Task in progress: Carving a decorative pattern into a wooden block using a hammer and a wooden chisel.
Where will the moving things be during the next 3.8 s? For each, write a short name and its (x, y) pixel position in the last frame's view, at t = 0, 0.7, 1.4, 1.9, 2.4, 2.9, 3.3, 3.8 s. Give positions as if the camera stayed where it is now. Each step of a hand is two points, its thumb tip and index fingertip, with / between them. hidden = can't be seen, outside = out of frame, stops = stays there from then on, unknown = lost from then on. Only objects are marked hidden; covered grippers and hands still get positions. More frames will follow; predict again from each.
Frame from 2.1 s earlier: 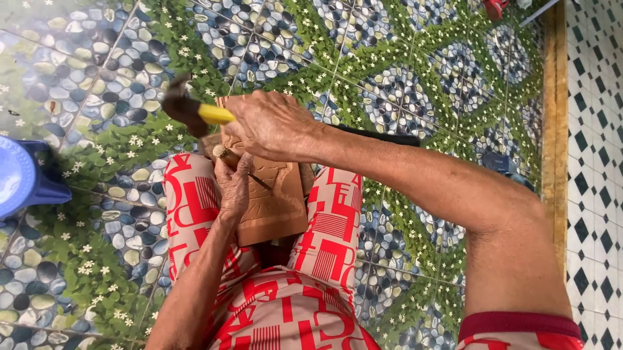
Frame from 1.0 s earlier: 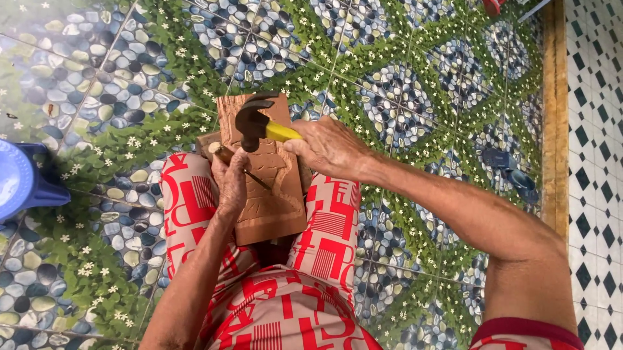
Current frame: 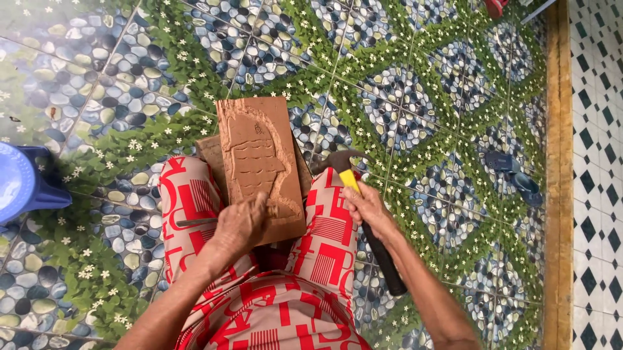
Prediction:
claw hammer with yellow and black handle: (350, 183) (323, 219) (328, 214) (329, 214) (328, 215) (310, 146) (229, 139) (207, 134)
wooden-handled chisel: (218, 220) (238, 153) (242, 155) (244, 156) (246, 156) (244, 159) (234, 159) (232, 163)
left hand: (265, 219)/(262, 209) (250, 159)/(251, 154) (244, 140)/(239, 143) (248, 140)/(242, 144) (249, 142)/(243, 144) (257, 154)/(254, 149) (249, 162)/(242, 164) (241, 165)/(240, 166)
right hand: (345, 187)/(344, 196) (317, 225)/(317, 226) (322, 224)/(319, 219) (322, 225)/(319, 222) (322, 226)/(319, 221) (307, 160)/(313, 153) (245, 145)/(247, 142) (234, 134)/(230, 140)

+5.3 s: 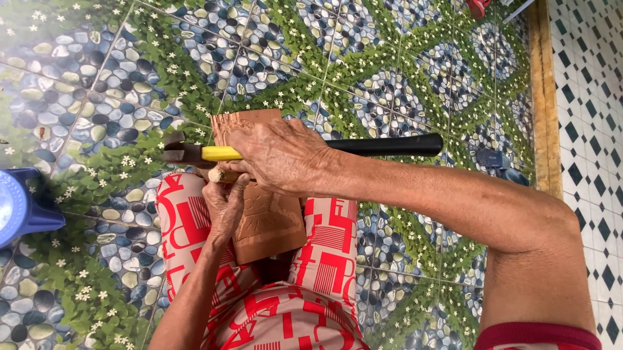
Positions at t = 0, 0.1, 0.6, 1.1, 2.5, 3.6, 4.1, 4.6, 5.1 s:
claw hammer with yellow and black handle: (227, 154) (230, 152) (230, 154) (221, 158) (245, 158) (236, 160) (223, 148) (221, 153) (225, 142)
left hand: (247, 171)/(242, 170) (248, 173)/(244, 170) (250, 175)/(244, 173) (246, 180)/(242, 185) (251, 174)/(246, 174) (255, 174)/(245, 179) (254, 173)/(246, 174) (252, 175)/(247, 176) (261, 173)/(251, 177)
right hand: (233, 162)/(242, 151) (238, 162)/(247, 148) (237, 159)/(246, 151) (246, 164)/(251, 167) (257, 171)/(264, 156) (256, 168)/(258, 168) (235, 166)/(244, 147) (231, 154)/(238, 145) (244, 148)/(249, 146)

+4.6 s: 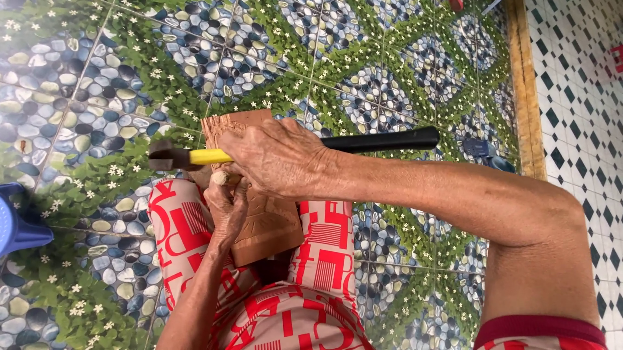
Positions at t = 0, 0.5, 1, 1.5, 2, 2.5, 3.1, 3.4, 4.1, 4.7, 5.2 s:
claw hammer with yellow and black handle: (214, 156) (217, 145) (247, 138) (322, 144) (336, 158) (339, 178) (340, 179) (340, 179) (326, 169) (263, 154) (259, 149)
wooden-handled chisel: (233, 179) (236, 175) (225, 177) (226, 178) (226, 176) (240, 172) stops
left hand: (245, 177)/(240, 178) (254, 174)/(245, 179) (227, 167)/(220, 165) (211, 163)/(215, 172) (212, 164)/(215, 165) (253, 172)/(248, 166) (256, 173)/(251, 176) stops
right hand: (225, 156)/(232, 147) (237, 149)/(242, 147) (265, 149)/(263, 146) (323, 155)/(323, 158) (332, 166)/(334, 171) (331, 188)/(336, 190) (331, 186)/(337, 191) (331, 186)/(337, 191) (324, 176)/(330, 186) (271, 160)/(274, 160) (265, 157)/(267, 153)

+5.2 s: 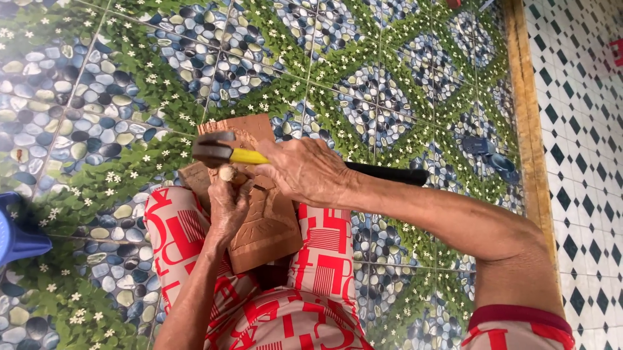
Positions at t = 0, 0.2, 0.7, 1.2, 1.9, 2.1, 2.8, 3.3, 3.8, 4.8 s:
claw hammer with yellow and black handle: (253, 157) (254, 161) (254, 161) (265, 155) (260, 157) (243, 155) (236, 165) (237, 160) (314, 155) (337, 193)
wooden-handled chisel: (240, 179) (239, 179) (238, 181) (235, 186) (236, 185) (235, 185) (232, 185) (237, 183) (229, 194) (215, 204)
left hand: (251, 179)/(246, 181) (252, 182)/(247, 185) (248, 181)/(243, 179) (243, 180)/(237, 186) (244, 181)/(238, 185) (243, 182)/(237, 186) (245, 182)/(239, 187) (247, 183)/(244, 187) (244, 185)/(242, 186) (239, 198)/(233, 182)
right hand: (260, 165)/(261, 160) (261, 168)/(266, 166) (263, 169)/(265, 163) (267, 162)/(277, 163) (261, 168)/(275, 166) (248, 165)/(252, 157) (248, 174)/(250, 169) (250, 165)/(254, 160) (313, 165)/(313, 172) (330, 197)/(332, 205)

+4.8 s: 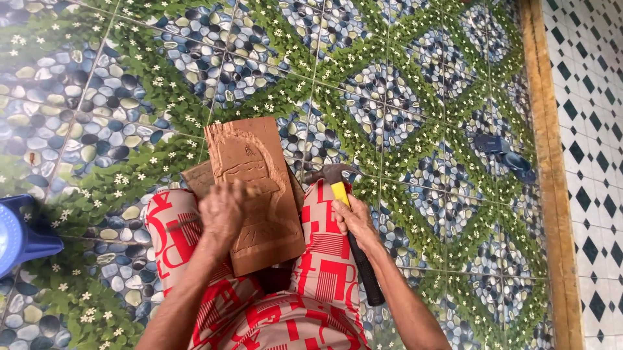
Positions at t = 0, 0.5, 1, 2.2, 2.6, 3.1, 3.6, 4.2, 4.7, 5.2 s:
claw hammer with yellow and black handle: (341, 195) (342, 195) (341, 195) (332, 196) (334, 195) (336, 197) (336, 197) (336, 197) (334, 195) (260, 183)
wooden-handled chisel: (219, 206) (235, 176) (239, 184) (241, 188) (234, 191) (230, 209) (234, 208) (233, 208) (233, 204) (238, 196)
left hand: (242, 200)/(236, 185) (248, 163)/(246, 170) (253, 160)/(248, 182) (255, 165)/(252, 188) (241, 167)/(239, 190) (252, 207)/(244, 204) (249, 201)/(245, 204) (249, 198)/(245, 205) (248, 196)/(245, 200) (253, 192)/(248, 203)
right hand: (334, 200)/(336, 208) (335, 199)/(335, 208) (334, 199)/(335, 209) (324, 200)/(330, 216) (327, 199)/(331, 215) (326, 200)/(331, 218) (326, 200)/(331, 220) (326, 200)/(331, 221) (326, 200)/(331, 218) (264, 191)/(258, 179)

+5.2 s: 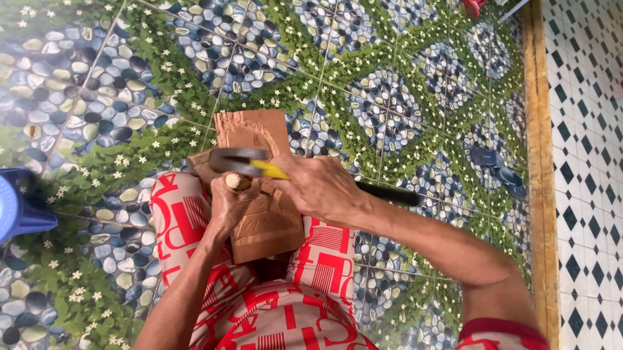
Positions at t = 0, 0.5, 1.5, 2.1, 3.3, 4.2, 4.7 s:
claw hammer with yellow and black handle: (273, 170) (261, 172) (268, 162) (242, 157) (286, 161) (297, 180) (282, 177)
wooden-handled chisel: (243, 184) (246, 185) (238, 190) (240, 188) (246, 193) (250, 197) (255, 191)
left hand: (259, 182)/(253, 191) (259, 184)/(255, 193) (253, 180)/(251, 189) (254, 183)/(251, 188) (262, 185)/(259, 189) (266, 195)/(261, 203) (272, 193)/(260, 203)
right hand: (276, 177)/(270, 166) (276, 178)/(276, 172) (275, 171)/(278, 167) (246, 162)/(246, 146) (289, 173)/(298, 170) (303, 186)/(305, 187) (287, 187)/(292, 186)

